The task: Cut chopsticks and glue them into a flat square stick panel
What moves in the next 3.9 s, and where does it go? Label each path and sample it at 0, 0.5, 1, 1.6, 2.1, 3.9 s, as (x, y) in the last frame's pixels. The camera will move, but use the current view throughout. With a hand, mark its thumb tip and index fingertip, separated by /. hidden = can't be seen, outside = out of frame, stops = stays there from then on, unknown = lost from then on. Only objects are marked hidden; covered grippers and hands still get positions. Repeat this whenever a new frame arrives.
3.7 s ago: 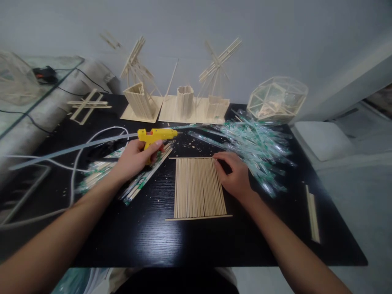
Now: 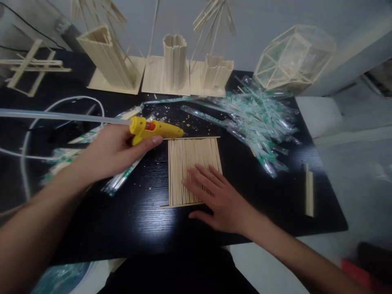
yellow hot glue gun: hidden (156, 135) (158, 137) (158, 137) (133, 113) (81, 96)
right hand: (191, 212)/(184, 182) (191, 207)/(179, 189) (190, 205)/(180, 188) (194, 205)/(184, 183) (208, 146)/(204, 134) (218, 133)/(215, 133)

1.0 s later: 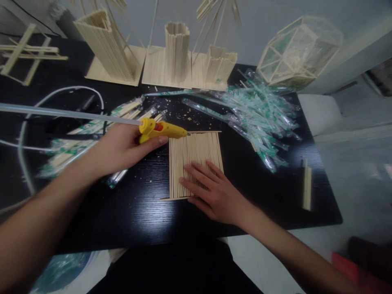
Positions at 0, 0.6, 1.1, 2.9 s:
yellow hot glue gun: (159, 130) (159, 130) (133, 104) (83, 76)
left hand: (164, 140)/(155, 144) (164, 141)/(158, 143) (135, 117)/(129, 109) (116, 213)/(180, 174)
right hand: (191, 198)/(180, 181) (194, 197)/(185, 176) (210, 140)/(206, 128) (220, 127)/(217, 127)

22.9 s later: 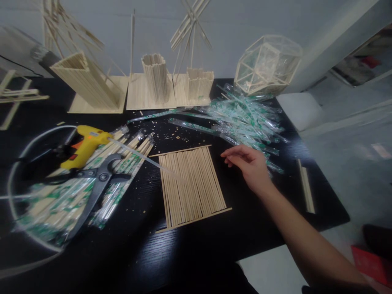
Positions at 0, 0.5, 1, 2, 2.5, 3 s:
right hand: (227, 156)/(224, 156) (228, 156)/(225, 156) (227, 157)/(225, 156) (188, 164)/(182, 156) stops

